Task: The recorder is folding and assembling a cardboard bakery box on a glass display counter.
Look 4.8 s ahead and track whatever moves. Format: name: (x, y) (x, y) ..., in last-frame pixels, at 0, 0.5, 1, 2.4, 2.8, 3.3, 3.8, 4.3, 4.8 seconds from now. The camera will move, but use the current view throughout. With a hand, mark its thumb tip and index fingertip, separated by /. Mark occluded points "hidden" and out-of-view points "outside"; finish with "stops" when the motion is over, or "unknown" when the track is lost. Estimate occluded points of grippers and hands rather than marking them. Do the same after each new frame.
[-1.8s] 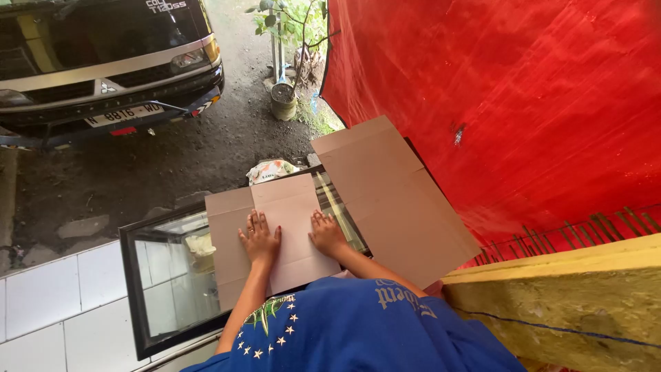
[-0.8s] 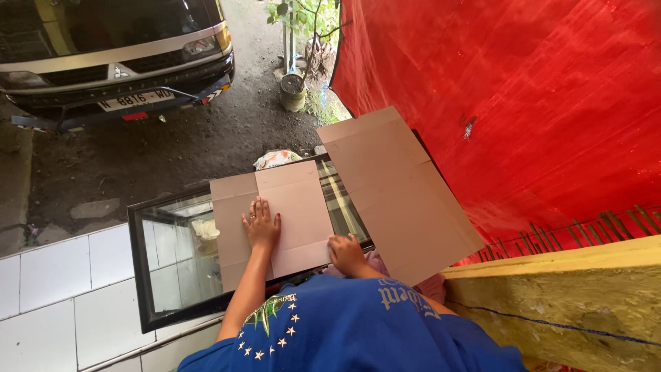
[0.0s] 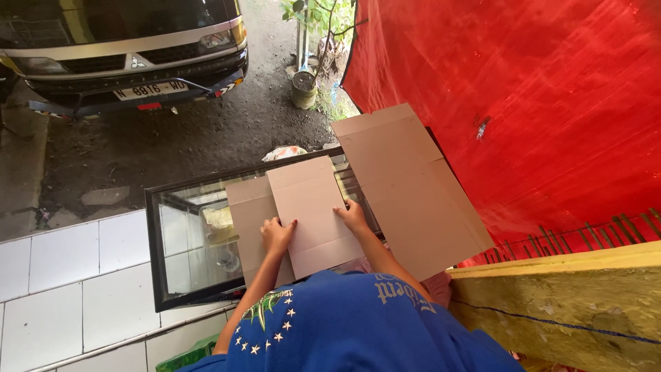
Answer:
green printed cardboard bakery box: (296, 220) (296, 215) (288, 213) (291, 221) (290, 219) (291, 220) (281, 220) stops
left hand: (296, 221)/(280, 223) (287, 218)/(277, 219) (267, 213)/(262, 212) (294, 230)/(276, 210) (293, 231)/(275, 210) (283, 228)/(269, 210) (260, 222)/(252, 218) (278, 219)/(280, 225) (239, 237)/(207, 236)
right hand: (333, 207)/(337, 204) (337, 196)/(329, 199) (316, 196)/(317, 197) (311, 216)/(317, 192) (328, 249)/(331, 227) (338, 243)/(339, 236) (316, 215)/(321, 209) (316, 220)/(318, 218) (313, 219)/(330, 202)

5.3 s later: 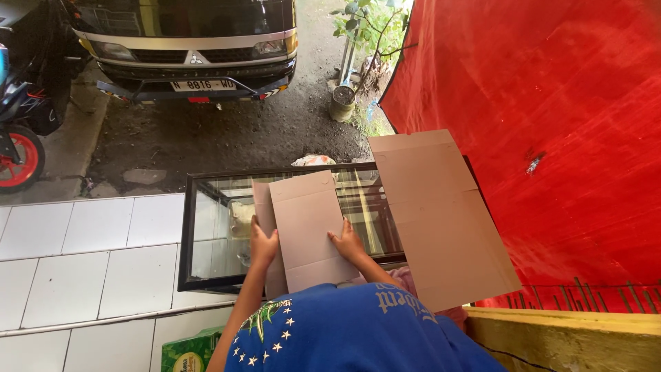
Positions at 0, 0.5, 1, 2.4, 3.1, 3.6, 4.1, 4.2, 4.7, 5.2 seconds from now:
green printed cardboard bakery box: (304, 232) (305, 228) (308, 227) (331, 225) (333, 223) (332, 224) (330, 223) (331, 224) (329, 224) (323, 227)
left hand: (276, 229)/(252, 216) (282, 224)/(264, 209) (278, 221)/(265, 215) (283, 226)/(263, 210) (274, 229)/(267, 221) (276, 228)/(270, 217) (285, 232)/(273, 217) (286, 232)/(273, 216) (271, 239)/(261, 221) (243, 268)/(248, 254)
right hand: (328, 232)/(349, 216) (296, 261)/(298, 236) (295, 278)/(278, 271) (380, 212)/(382, 207) (371, 221)/(376, 207) stops

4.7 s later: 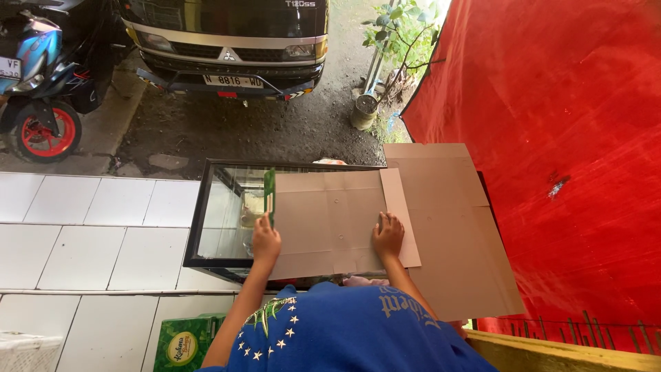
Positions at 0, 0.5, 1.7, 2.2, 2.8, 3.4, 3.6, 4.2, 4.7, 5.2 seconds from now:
left hand: (276, 230)/(268, 212) (245, 255)/(252, 242) (258, 258)/(259, 255) (267, 237)/(262, 224) (273, 233)/(265, 216) (275, 226)/(266, 214) (275, 226)/(266, 212) (270, 220)/(263, 206) (256, 244)/(230, 222) (252, 249)/(248, 244)

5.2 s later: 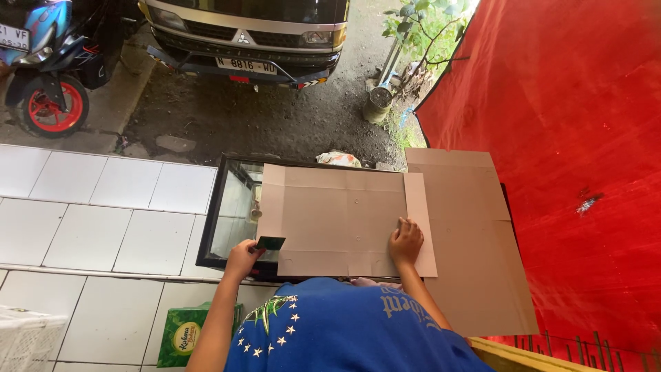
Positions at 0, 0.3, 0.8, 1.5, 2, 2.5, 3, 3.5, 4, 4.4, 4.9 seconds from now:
left hand: (265, 249)/(261, 244) (267, 243)/(258, 234) (276, 242)/(269, 244) (273, 208)/(257, 186) (266, 202)/(271, 172) (264, 191)/(266, 185) (264, 207)/(269, 198) (263, 204)/(267, 204) (265, 220)/(271, 205) (275, 229)/(272, 209) (277, 228)/(268, 207)

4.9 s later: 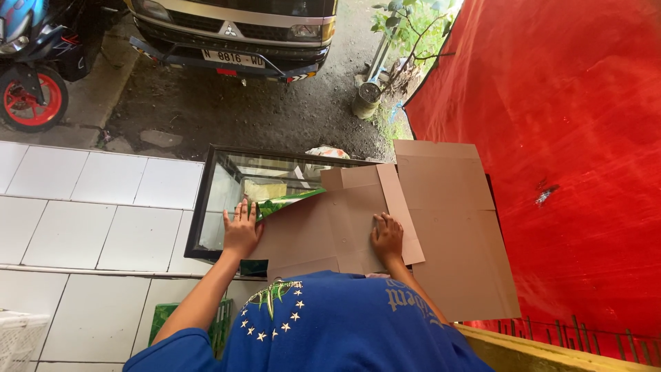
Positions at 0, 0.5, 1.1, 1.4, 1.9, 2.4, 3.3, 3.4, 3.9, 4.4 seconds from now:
green printed cardboard bakery box: (330, 224) (330, 224) (330, 222) (331, 223) (332, 223) (326, 226) (318, 229) (319, 229) (311, 228) (298, 235)
left hand: (262, 224)/(252, 203) (261, 227)/(250, 203) (261, 227)/(258, 207) (268, 207)/(267, 188) (313, 214)/(311, 191) (309, 222)/(303, 199) (285, 231)/(262, 207) (282, 229)/(257, 208) (274, 225)/(248, 205) (260, 221)/(245, 197)
right hand: (374, 229)/(377, 214) (375, 230)/(377, 215) (374, 227)/(376, 212) (374, 227)/(376, 212) (370, 227)/(374, 213) (339, 219)/(342, 205) (302, 222)/(303, 201) (302, 222)/(303, 201) (314, 211)/(320, 191) (330, 198)/(339, 174)

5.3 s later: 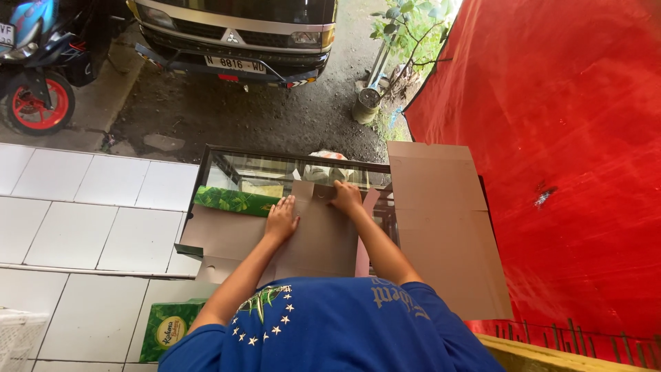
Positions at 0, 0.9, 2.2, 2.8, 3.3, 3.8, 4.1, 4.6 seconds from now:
green printed cardboard bakery box: (287, 238) (278, 241) (273, 241) (275, 238) (273, 239) (267, 243) stops
left hand: (300, 218)/(294, 196) (314, 206)/(315, 203) (297, 203)/(305, 197) (335, 215)/(331, 196) (327, 198)/(325, 196) (324, 207)/(318, 202) (320, 203)/(319, 202) (311, 208)/(309, 205)
right hand: (327, 204)/(335, 186) (351, 205)/(346, 202) (369, 194)/(361, 190) (366, 196)/(360, 190) (330, 198)/(329, 194) (328, 201)/(328, 199) stops

